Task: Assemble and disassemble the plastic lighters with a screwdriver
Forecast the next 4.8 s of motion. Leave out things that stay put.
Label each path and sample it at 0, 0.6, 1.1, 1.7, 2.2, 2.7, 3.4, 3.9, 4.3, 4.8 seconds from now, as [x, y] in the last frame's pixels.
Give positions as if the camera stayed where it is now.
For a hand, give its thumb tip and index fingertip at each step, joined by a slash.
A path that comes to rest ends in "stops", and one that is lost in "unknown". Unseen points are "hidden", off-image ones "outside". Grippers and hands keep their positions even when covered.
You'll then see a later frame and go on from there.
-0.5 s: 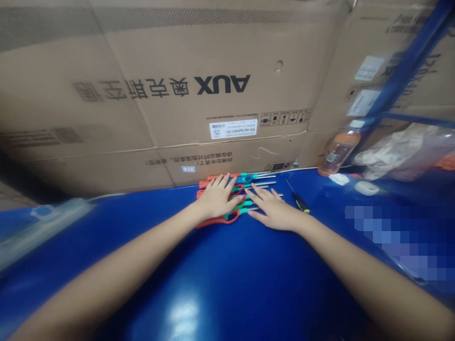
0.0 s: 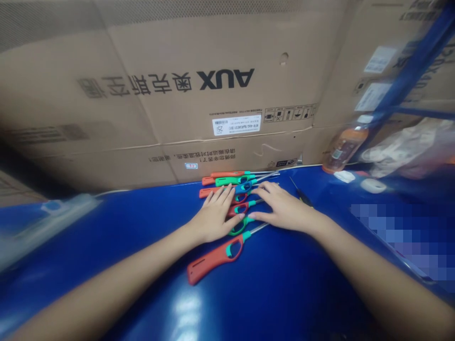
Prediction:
orange-red utility lighter: [229, 250] [227, 281] stops
green utility lighter: [239, 226] [234, 227] [240, 244] [238, 267] stops
red utility lighter: [240, 208] [241, 210] [245, 226] [240, 228] [240, 229] [239, 230] [238, 242] [235, 245] stops
red utility lighter: [240, 197] [239, 200] [240, 211] [237, 214] [239, 215] [238, 216] [240, 226] [241, 225] [238, 226] [236, 228]
blue utility lighter: [243, 188] [238, 192] [238, 200] [237, 203] [233, 204] [234, 205] [234, 213] stops
orange utility lighter: [212, 192] [208, 194] [223, 193] [237, 194] [230, 195] [227, 196] [226, 204] [229, 201] stops
green utility lighter: [236, 180] [236, 180] [236, 180] [239, 184] [234, 186] [235, 187] [236, 192] stops
orange utility lighter: [209, 181] [209, 181] [209, 181] [209, 181] [218, 181] [226, 182] [227, 185] [224, 185] [226, 185] [230, 184]
orange utility lighter: [236, 174] [236, 174] [236, 174] [236, 174] [236, 177] [225, 177] [222, 178] [222, 178] [225, 179] [229, 177]
left hand: [244, 216]/[236, 189] [240, 212]/[236, 189] [246, 221]/[236, 199] [236, 193]/[233, 184] [230, 191]/[227, 178] [221, 193]/[223, 179] [222, 205]/[221, 187] [234, 223]/[232, 199] [221, 196]/[214, 180] [228, 199]/[221, 180]
right hand: [249, 218]/[249, 194] [240, 214]/[238, 189] [241, 217]/[237, 198] [241, 220]/[236, 198] [240, 224]/[239, 200] [241, 229]/[239, 200] [243, 241]/[235, 202] [235, 243]/[236, 200] [238, 228]/[237, 196] [236, 230]/[238, 197]

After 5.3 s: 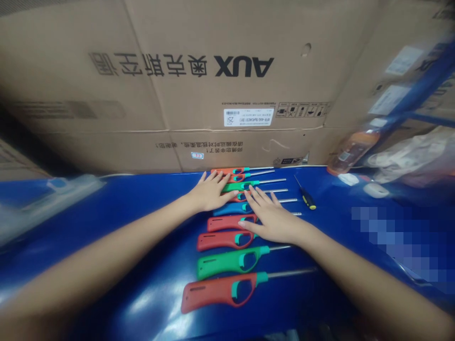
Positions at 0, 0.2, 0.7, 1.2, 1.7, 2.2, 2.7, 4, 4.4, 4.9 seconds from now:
orange-red utility lighter: [237, 288] [237, 288] [254, 284] [259, 280] [259, 281] [256, 285] [256, 286] [234, 267] [243, 255] [247, 255]
green utility lighter: [242, 260] [242, 260] [261, 256] [264, 253] [262, 255] [253, 260] stops
red utility lighter: [240, 239] [240, 239] [212, 240] [251, 237] [243, 237] [200, 239] stops
orange utility lighter: [237, 197] [235, 197] [228, 196] stops
black and yellow screwdriver: [306, 197] [306, 197] [306, 197] [305, 184] [304, 172] [276, 181] [208, 269] [210, 263] [211, 243] [212, 235]
left hand: [239, 192]/[230, 175] [245, 247]/[245, 197] [267, 310]/[261, 245] [259, 303]/[262, 247] [229, 297]/[261, 267] [227, 299]/[228, 276] [227, 296]/[215, 280] [230, 276]/[217, 267] [229, 266]/[217, 260] [225, 269]/[216, 265]
right hand: [238, 225]/[244, 192] [241, 229]/[243, 193] [244, 219]/[233, 199] [260, 192]/[257, 182] [297, 178]/[299, 172] [276, 173]/[283, 162] [217, 243]/[205, 235] [208, 264]/[202, 254] [212, 236]/[208, 225] [214, 229]/[214, 221]

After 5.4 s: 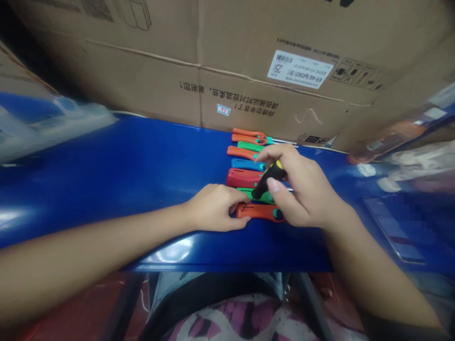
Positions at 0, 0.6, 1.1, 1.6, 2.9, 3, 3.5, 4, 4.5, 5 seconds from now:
black and yellow screwdriver: [265, 182] [273, 185] [271, 187] [269, 188] [273, 184] [274, 184] [272, 184] [273, 187] [276, 182] [273, 185]
right hand: [263, 183]/[258, 167] [269, 181]/[271, 172] [272, 184]/[271, 175] [274, 190]/[265, 177] [271, 184]/[274, 173] [272, 182]/[274, 173] [272, 188]/[269, 176] [277, 180]/[271, 168] [266, 182]/[273, 171] [264, 186]/[267, 175]

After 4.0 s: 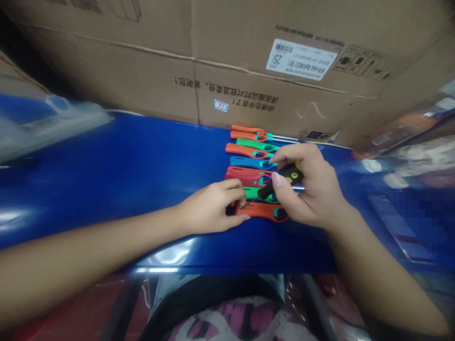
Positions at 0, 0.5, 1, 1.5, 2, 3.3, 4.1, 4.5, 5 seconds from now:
orange-red utility lighter: [267, 211] [268, 211] [265, 211] [265, 211] [265, 211] [249, 209] [251, 210] [252, 210] [266, 212]
black and yellow screwdriver: [272, 187] [275, 181] [271, 184] [272, 184] [272, 184] [271, 200] [265, 208] stops
left hand: [247, 216]/[240, 212] [247, 215]/[240, 210] [246, 215]/[240, 210] [246, 215]/[240, 211] [246, 215]/[240, 211] [246, 215]/[243, 210] [239, 209]/[237, 207] [245, 209]/[234, 208] [224, 159]/[217, 165]
right hand: [276, 178]/[270, 166] [265, 181]/[271, 169] [262, 186]/[266, 173] [271, 186]/[267, 168] [268, 186]/[269, 170] [257, 217]/[272, 212] [259, 221]/[261, 214] [260, 221]/[261, 214] [260, 220]/[264, 215]

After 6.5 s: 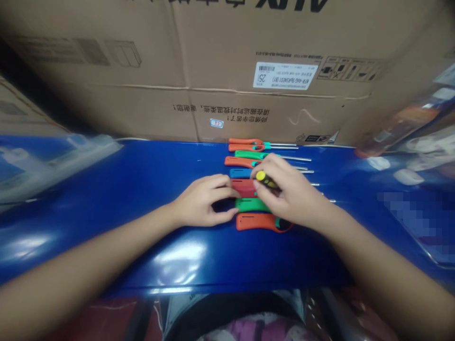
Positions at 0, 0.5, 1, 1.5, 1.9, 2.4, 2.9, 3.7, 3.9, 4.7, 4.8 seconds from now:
green utility lighter: [255, 205] [259, 205] [254, 206] [244, 207] [260, 204] stops
black and yellow screwdriver: [269, 183] [269, 178] [262, 182] [247, 183] [248, 170] [251, 174] [250, 171] stops
left hand: [237, 210]/[240, 198] [238, 215]/[245, 201] [241, 215]/[244, 205] [240, 213]/[237, 210] [242, 215]/[240, 208] [242, 214]/[238, 209] [242, 215]/[243, 205] stops
right hand: [256, 184]/[253, 185] [262, 173]/[261, 154] [242, 179]/[245, 164] [230, 182]/[243, 188] [237, 169]/[236, 169] [238, 173]/[234, 165] [243, 171]/[237, 163] [247, 174]/[235, 162] [248, 171]/[236, 162] [248, 170]/[239, 161] [245, 173]/[237, 160]

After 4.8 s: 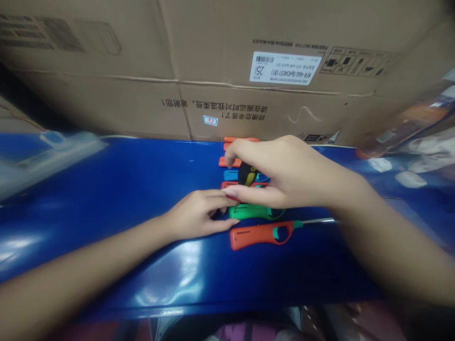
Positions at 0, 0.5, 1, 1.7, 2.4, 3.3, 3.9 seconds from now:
green utility lighter: [257, 212] [246, 214] [246, 214] [250, 213] [243, 214] stops
left hand: [235, 222]/[239, 209] [236, 221]/[232, 214] stops
right hand: [237, 181]/[229, 165] [233, 181]/[219, 150] [232, 185]/[231, 176] [231, 184]/[229, 170] [233, 185]/[227, 175] [234, 184]/[231, 176] [236, 182]/[228, 171]

